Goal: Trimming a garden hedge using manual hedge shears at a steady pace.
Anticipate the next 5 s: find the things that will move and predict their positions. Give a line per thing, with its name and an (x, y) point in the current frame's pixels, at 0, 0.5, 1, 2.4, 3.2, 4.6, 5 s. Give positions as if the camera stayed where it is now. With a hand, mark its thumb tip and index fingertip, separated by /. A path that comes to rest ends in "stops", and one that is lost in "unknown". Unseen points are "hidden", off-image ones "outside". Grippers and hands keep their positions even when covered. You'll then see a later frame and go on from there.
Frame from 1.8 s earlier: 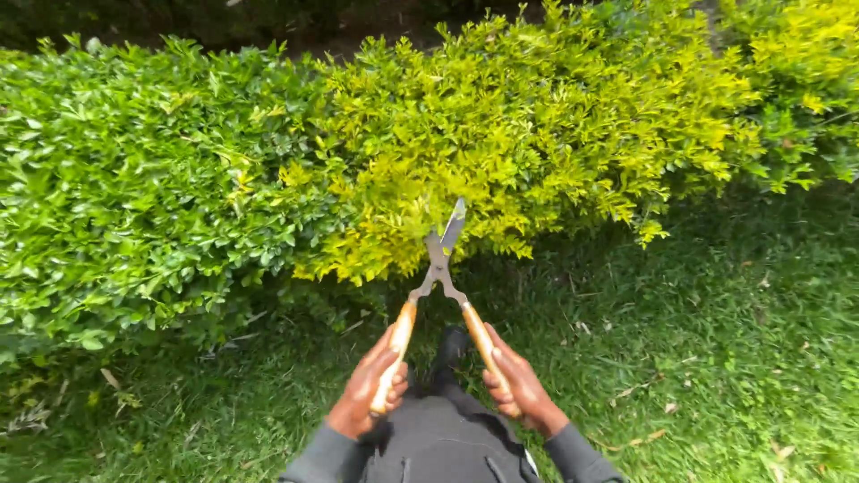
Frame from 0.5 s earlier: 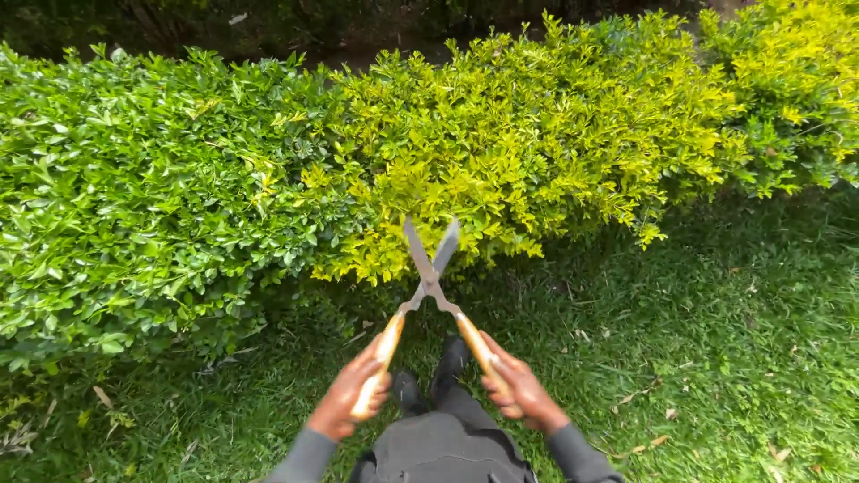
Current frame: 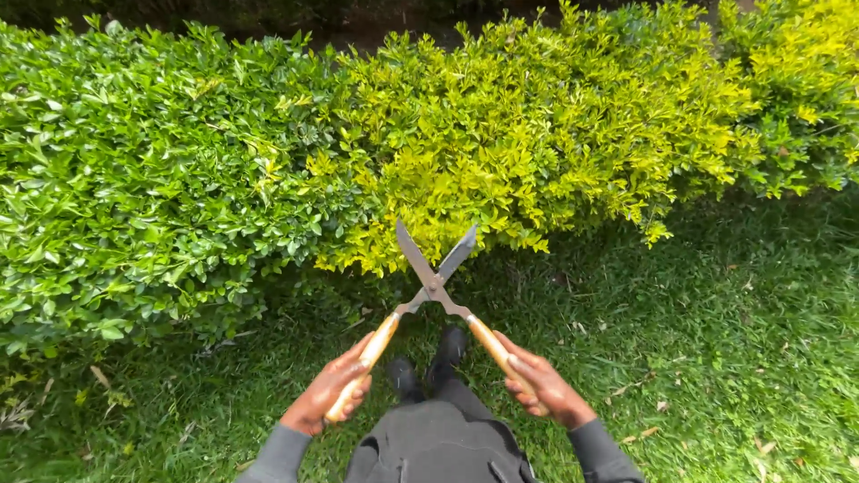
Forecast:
wooden-handled hedge shears: (434, 288) (436, 262) (427, 249) (403, 206) (395, 252) (266, 250) (398, 317)
left hand: (365, 363)/(371, 334) (382, 335)/(385, 309) (370, 332)/(374, 304) (400, 267)/(393, 246) (347, 332)/(352, 308) (290, 330)/(285, 303) (340, 405)/(341, 367)
right hand: (510, 360)/(497, 335) (498, 344)/(487, 318) (495, 331)/(480, 305) (441, 271)/(436, 252) (471, 316)/(455, 296) (340, 313)/(330, 289) (471, 383)/(461, 354)

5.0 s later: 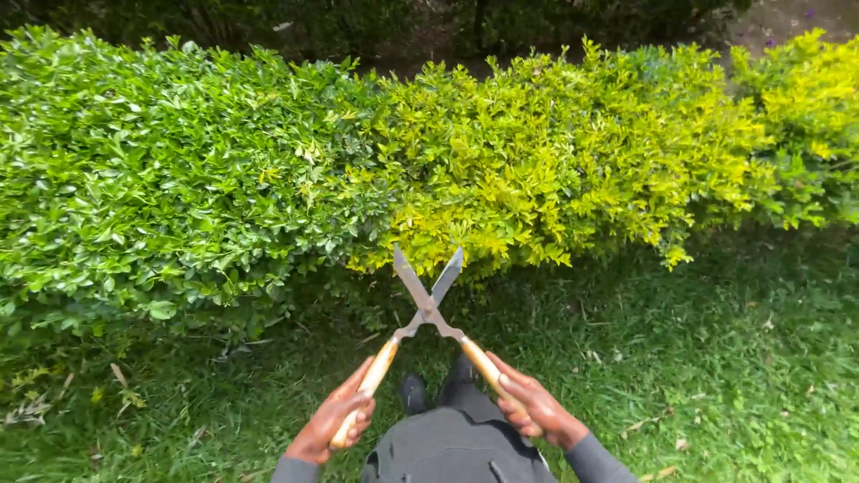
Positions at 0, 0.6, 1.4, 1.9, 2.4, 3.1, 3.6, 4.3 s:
wooden-handled hedge shears: (428, 311) (433, 294) (471, 285) (531, 262) (560, 233) (619, 240) (640, 219) (648, 236)
left hand: (370, 390)/(370, 357) (381, 373)/(381, 338) (450, 356)/(444, 358) (464, 312)/(467, 289) (504, 285)/(500, 266) (558, 281)/(550, 266) (593, 269)/(579, 251) (605, 277)/(591, 259)
right hand: (497, 377)/(487, 352) (490, 371)/(481, 346) (494, 363)/(494, 340) (574, 347)/(563, 322) (614, 309)/(598, 291) (696, 311)/(669, 294) (700, 299)/(675, 283) (698, 316)/(677, 299)

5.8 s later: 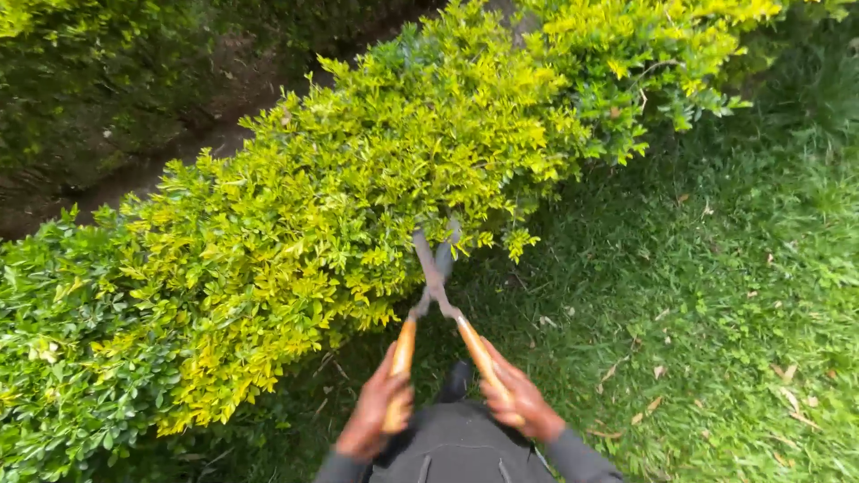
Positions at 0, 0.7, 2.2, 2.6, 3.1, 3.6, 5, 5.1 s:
wooden-handled hedge shears: (435, 286) (395, 244) (323, 197) (288, 195) (271, 201) (257, 203) (369, 216) (374, 220)
left hand: (406, 376)/(396, 343) (396, 318)/(383, 298) (291, 267)/(299, 247) (298, 265)/(293, 246) (275, 268)/(276, 253) (267, 269)/(266, 252) (306, 287)/(321, 266) (304, 282)/(320, 265)
right hand: (493, 367)/(483, 340) (435, 310)/(436, 286) (386, 264)/(383, 247) (343, 256)/(344, 237) (320, 257)/(325, 239) (309, 259)/(314, 243) (408, 298)/(413, 278) (421, 302)/(421, 282)

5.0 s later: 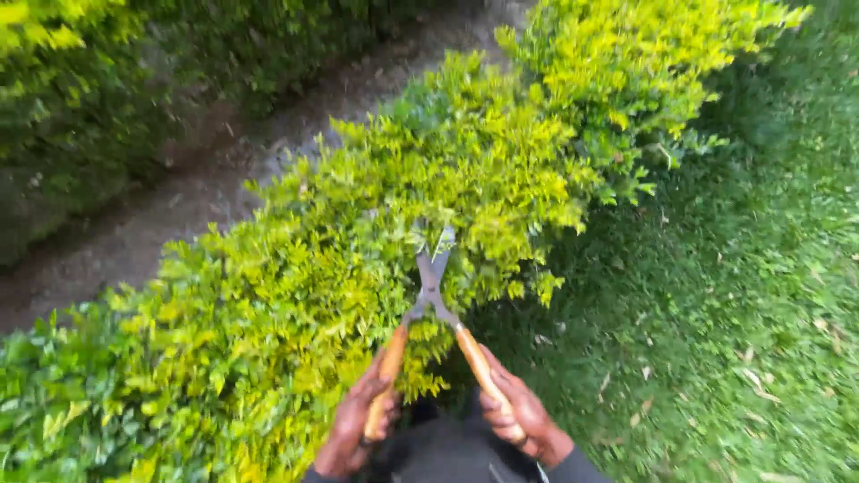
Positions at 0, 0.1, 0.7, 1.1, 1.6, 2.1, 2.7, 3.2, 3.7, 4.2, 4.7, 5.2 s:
wooden-handled hedge shears: (431, 290) (434, 293) (417, 291) (414, 280) (414, 259) (424, 228) (425, 229) (407, 229) (401, 221) (397, 212) (416, 201) (421, 177)
left hand: (385, 380)/(385, 348) (380, 374)/(382, 346) (355, 371)/(358, 340) (365, 365)/(365, 337) (368, 344)/(367, 319) (384, 305)/(382, 278) (358, 289)/(370, 273) (342, 294)/(351, 275) (339, 294)/(349, 275) (359, 282)/(362, 268) (373, 275)/(378, 260) (394, 253)/(394, 244)
right hand: (491, 374)/(480, 347) (499, 374)/(486, 348) (491, 364)/(475, 339) (476, 362)/(464, 336) (461, 348)/(453, 321) (463, 316)/(457, 291) (474, 312)/(469, 288) (465, 305)/(459, 283) (467, 297)/(456, 275) (455, 279)/(445, 260) (491, 261)/(477, 248) (500, 233)/(485, 225)

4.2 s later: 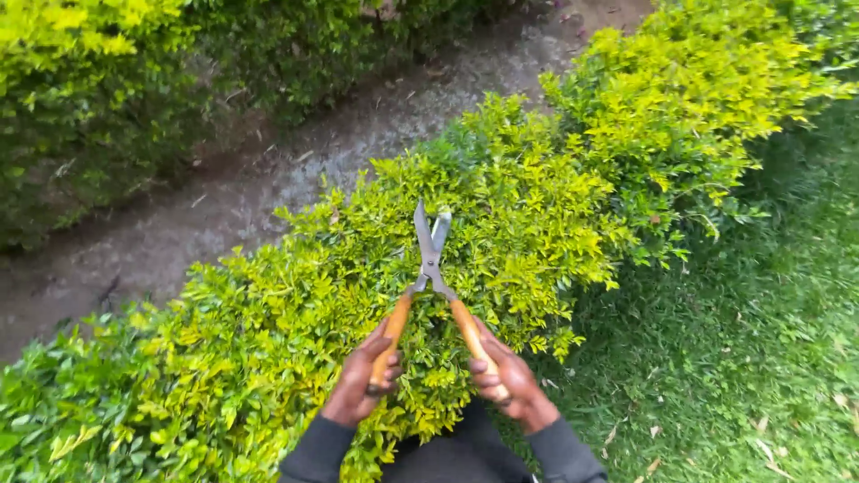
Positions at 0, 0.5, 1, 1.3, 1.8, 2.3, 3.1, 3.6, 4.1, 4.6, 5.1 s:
wooden-handled hedge shears: (431, 264) (452, 255) (459, 231) (467, 212) (487, 208) (470, 201) (459, 185) (432, 203) (443, 207) (407, 221) (382, 231)
left hand: (388, 335)/(390, 316) (404, 333)/(408, 313) (428, 312)/(425, 296) (454, 279)/(446, 268) (431, 279)/(432, 263) (444, 273)/(424, 266) (462, 247)/(447, 239) (397, 285)/(400, 274) (404, 303)/(403, 285) (428, 306)/(413, 294) (397, 287)/(386, 279)
right hand: (484, 341)/(474, 316) (523, 327)/(508, 308) (535, 298)/(517, 284) (540, 259)/(512, 250) (590, 229)/(561, 227) (540, 240)/(519, 238) (536, 221)/(515, 221) (519, 225)/(497, 220) (540, 228)/(514, 223) (481, 264)/(464, 253) (438, 264)/(423, 258)

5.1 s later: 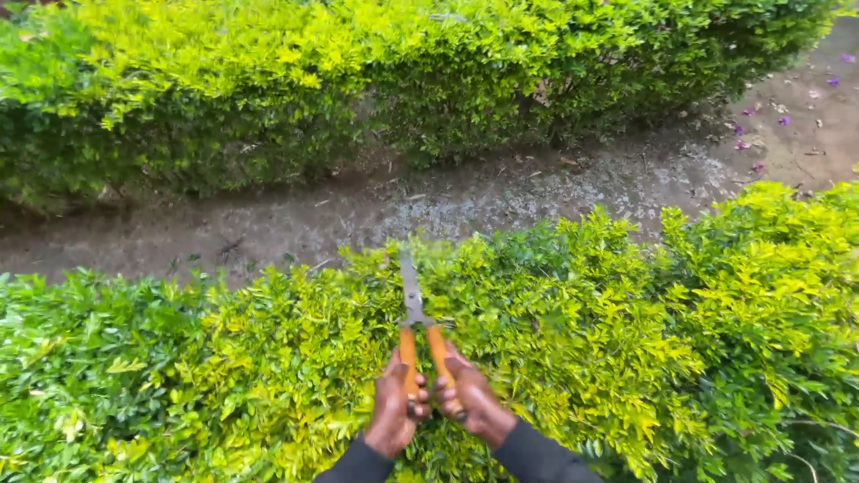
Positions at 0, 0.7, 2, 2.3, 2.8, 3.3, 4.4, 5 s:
wooden-handled hedge shears: (413, 301) (439, 355) outside outside outside outside (568, 481) outside
left hand: (399, 361)/(398, 345) (365, 452)/(378, 422) outside outside outside outside outside outside
right hand: (449, 357)/(442, 342) (518, 433)/(503, 407) outside outside outside outside outside outside

